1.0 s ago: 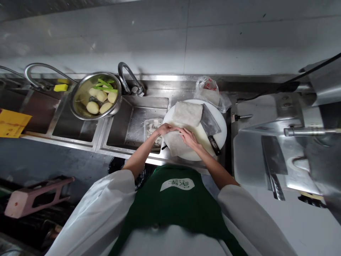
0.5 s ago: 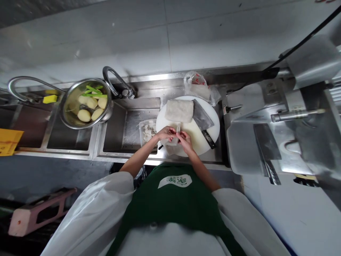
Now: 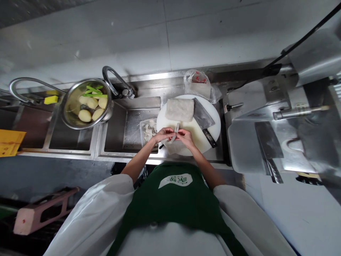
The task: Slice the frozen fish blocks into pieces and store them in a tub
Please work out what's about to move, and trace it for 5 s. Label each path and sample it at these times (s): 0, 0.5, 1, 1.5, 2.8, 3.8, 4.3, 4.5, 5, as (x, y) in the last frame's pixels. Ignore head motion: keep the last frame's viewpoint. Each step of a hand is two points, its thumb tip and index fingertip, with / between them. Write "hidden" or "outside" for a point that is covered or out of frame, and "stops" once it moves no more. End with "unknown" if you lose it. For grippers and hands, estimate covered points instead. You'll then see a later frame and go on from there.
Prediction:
thin white fish sheet: (173, 138) (173, 138) (173, 139) (173, 140) (173, 140) (160, 120) (182, 104) (181, 108) (180, 109)
left hand: (177, 136)/(174, 134) (178, 137)/(174, 135) (179, 137)/(174, 136) (176, 139)/(174, 137) (175, 131)/(172, 135) (159, 104)/(158, 111) unknown
right hand: (174, 133)/(176, 133) (176, 134)/(177, 134) (175, 134)/(177, 135) (174, 136)/(177, 136) (174, 138)/(176, 141) (186, 128)/(183, 128) (192, 102)/(190, 105) (190, 107)/(192, 108) (191, 134)/(190, 133)

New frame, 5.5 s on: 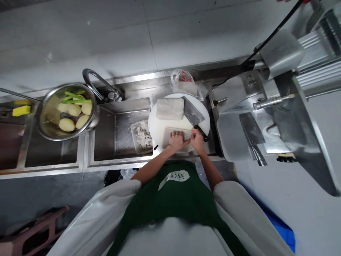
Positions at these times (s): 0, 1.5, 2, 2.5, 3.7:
thin white fish sheet: (175, 139) (139, 134) (163, 131) hidden (170, 109)
left hand: (188, 141)/(181, 135) (129, 133)/(134, 131) unknown
right hand: (192, 134)/(190, 131) (182, 143)/(178, 139) (173, 124)/(169, 126) unknown

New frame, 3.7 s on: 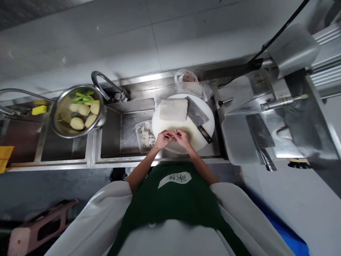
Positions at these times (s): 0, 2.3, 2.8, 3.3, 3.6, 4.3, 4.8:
thin white fish sheet: (175, 143) (144, 132) (174, 109) (174, 104) (172, 107) stops
left hand: (175, 138)/(174, 134) (144, 122)/(144, 125) (167, 98)/(163, 106) (165, 110)/(162, 99) (166, 132)/(166, 126) (171, 131)/(169, 133) (169, 132)/(168, 132)
right hand: (171, 133)/(175, 135) (186, 129)/(187, 126) (183, 106)/(183, 113) (185, 105)/(184, 112) (182, 131)/(183, 128) (182, 136)/(183, 131) (179, 138)/(178, 137)

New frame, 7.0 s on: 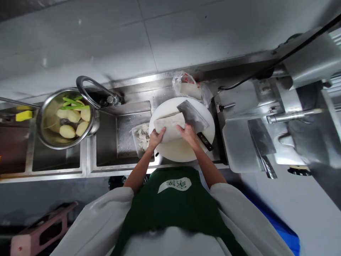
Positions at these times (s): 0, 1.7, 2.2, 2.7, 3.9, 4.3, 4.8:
black-handled cleaver: (196, 121) (196, 121) (196, 121) (196, 121) (184, 121) (172, 133) (172, 131)
left hand: (165, 128)/(162, 129) (170, 131)/(170, 124) (160, 122)/(159, 123) (165, 124)/(163, 121) unknown
right hand: (178, 126)/(181, 124) (177, 117)/(176, 116) unknown

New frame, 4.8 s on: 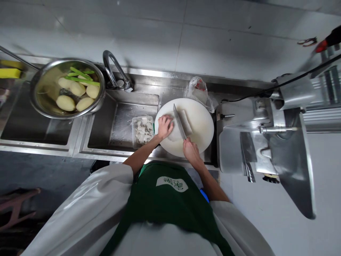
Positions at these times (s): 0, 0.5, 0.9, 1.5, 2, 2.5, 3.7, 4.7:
black-handled cleaver: (180, 124) (180, 124) (179, 125) (179, 121) (174, 123) (176, 126) (172, 123) (187, 120)
left hand: (174, 123)/(173, 120) (185, 98)/(183, 98) (182, 101)/(183, 102) (166, 116)/(162, 111) (167, 116)/(162, 111) (176, 97)/(171, 90) (164, 116)/(161, 110) (184, 124)/(183, 118)
right hand: (185, 141)/(185, 142) (184, 140)/(185, 141) (183, 139)/(184, 140) (183, 137)/(184, 139) (179, 141)/(180, 143) (179, 141)/(179, 143) (176, 139)/(177, 141) (191, 138)/(192, 139)

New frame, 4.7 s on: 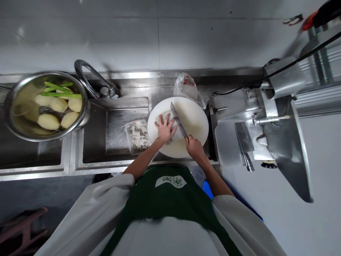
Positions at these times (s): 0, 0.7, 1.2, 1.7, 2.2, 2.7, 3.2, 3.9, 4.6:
black-handled cleaver: (179, 122) (179, 125) (180, 125) (180, 124) (179, 120) (180, 125) (181, 120) (160, 131) (174, 127)
cut strip of frozen fish: hidden hidden hidden hidden (155, 135) (153, 132) (159, 131) (127, 142) (160, 135)
left hand: (177, 127)/(176, 120) (177, 104)/(174, 99) (182, 97)/(182, 100) (181, 101)/(181, 102) (157, 102)/(156, 101) (157, 130)/(145, 126) (164, 130)/(153, 118) (123, 131)/(129, 130) (160, 142)/(169, 129)
right hand: (186, 139)/(187, 140) (185, 140)/(186, 141) (184, 139)/(185, 140) (184, 137)/(185, 138) (185, 136)/(185, 138) (185, 140)/(186, 142) (188, 134)/(188, 137) (172, 147)/(173, 148) (182, 141)/(183, 143)

